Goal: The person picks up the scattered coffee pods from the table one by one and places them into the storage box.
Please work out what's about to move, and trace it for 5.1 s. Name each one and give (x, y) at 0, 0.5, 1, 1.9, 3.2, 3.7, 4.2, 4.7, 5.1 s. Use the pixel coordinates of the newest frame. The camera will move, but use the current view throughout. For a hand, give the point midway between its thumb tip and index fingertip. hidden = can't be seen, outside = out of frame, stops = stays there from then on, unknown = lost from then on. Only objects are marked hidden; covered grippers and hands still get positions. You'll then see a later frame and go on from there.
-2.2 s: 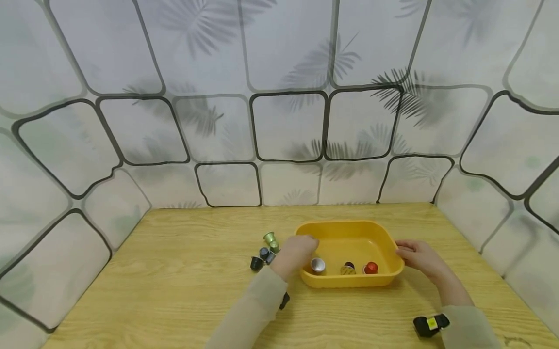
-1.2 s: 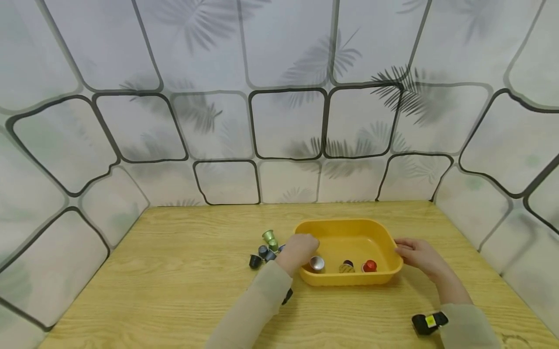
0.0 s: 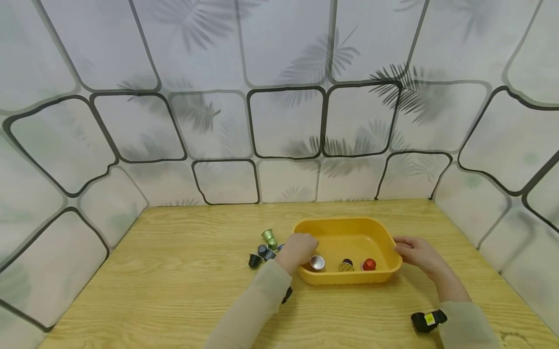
left hand: (309, 251) (309, 251) (310, 251) (315, 247) (284, 243) (278, 242) (267, 246) (261, 250) (261, 255)

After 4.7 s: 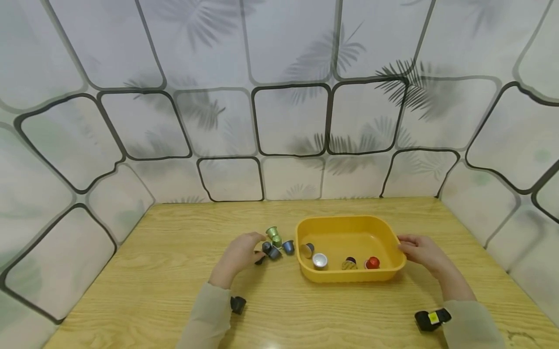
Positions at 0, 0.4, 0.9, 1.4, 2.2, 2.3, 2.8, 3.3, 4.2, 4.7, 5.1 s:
black coffee pod: (259, 261) (260, 258) (260, 255) (259, 257) (258, 259) (258, 260) (257, 260) (257, 261) (260, 253) (258, 251) (262, 248)
left hand: (265, 247) (265, 252) (265, 255) (262, 257) (260, 262) (260, 262) (260, 262) (260, 264) (263, 257) (262, 253) (265, 249)

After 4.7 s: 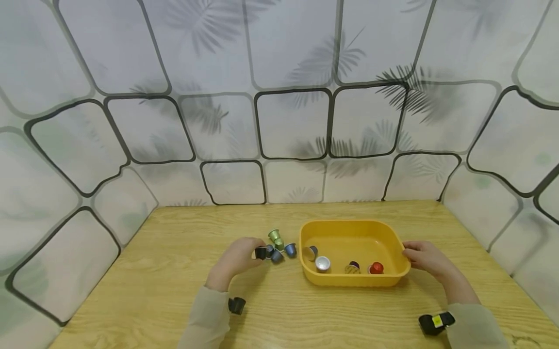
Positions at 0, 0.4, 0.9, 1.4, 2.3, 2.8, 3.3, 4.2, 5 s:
black coffee pod: (260, 253) (264, 250) (274, 247) (286, 245) (310, 243) (320, 244) (322, 242) stops
left hand: (265, 256) (268, 252) (278, 248) (290, 246) (314, 245) (324, 245) stops

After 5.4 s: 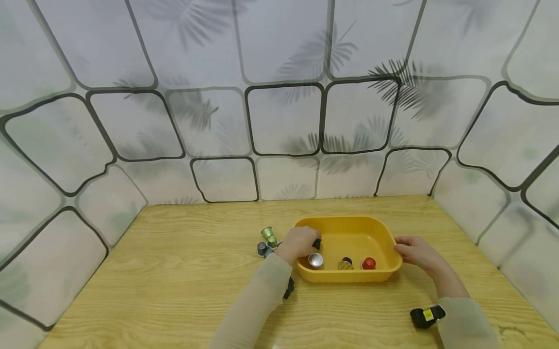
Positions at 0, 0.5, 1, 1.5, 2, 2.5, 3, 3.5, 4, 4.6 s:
left hand: (319, 245) (318, 246) (318, 248) (318, 248) (319, 242) (314, 232) (291, 232) (267, 250) (264, 254) (263, 252)

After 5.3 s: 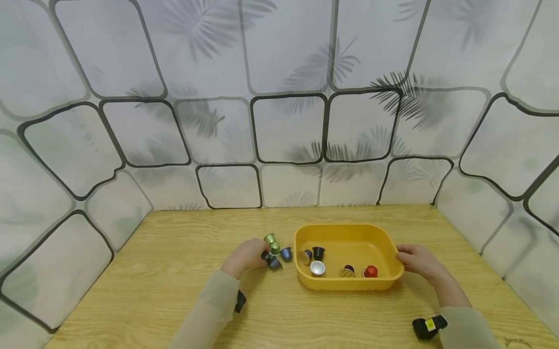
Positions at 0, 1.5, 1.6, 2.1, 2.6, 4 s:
dark gray-blue coffee pod: (266, 256) (269, 248) (272, 247) (284, 242) (312, 244) (333, 262)
left hand: (267, 261) (272, 251) (274, 250) (288, 245) (315, 246) (335, 261)

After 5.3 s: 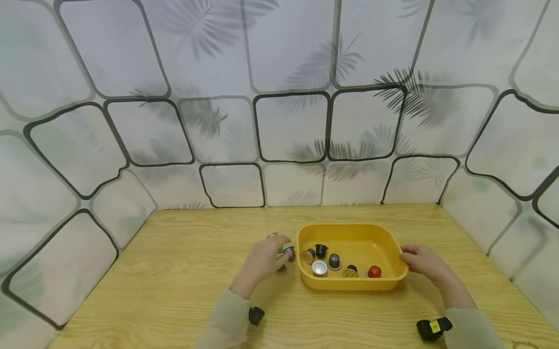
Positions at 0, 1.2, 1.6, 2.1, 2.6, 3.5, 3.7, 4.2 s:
gray-blue coffee pod with silver lid: (279, 265) (279, 265) (280, 264) (279, 266) (279, 266) (281, 253) (282, 251) (283, 246)
left hand: (291, 246) (281, 259) (283, 262) (280, 270) (282, 270) (285, 253) (286, 249) (288, 245)

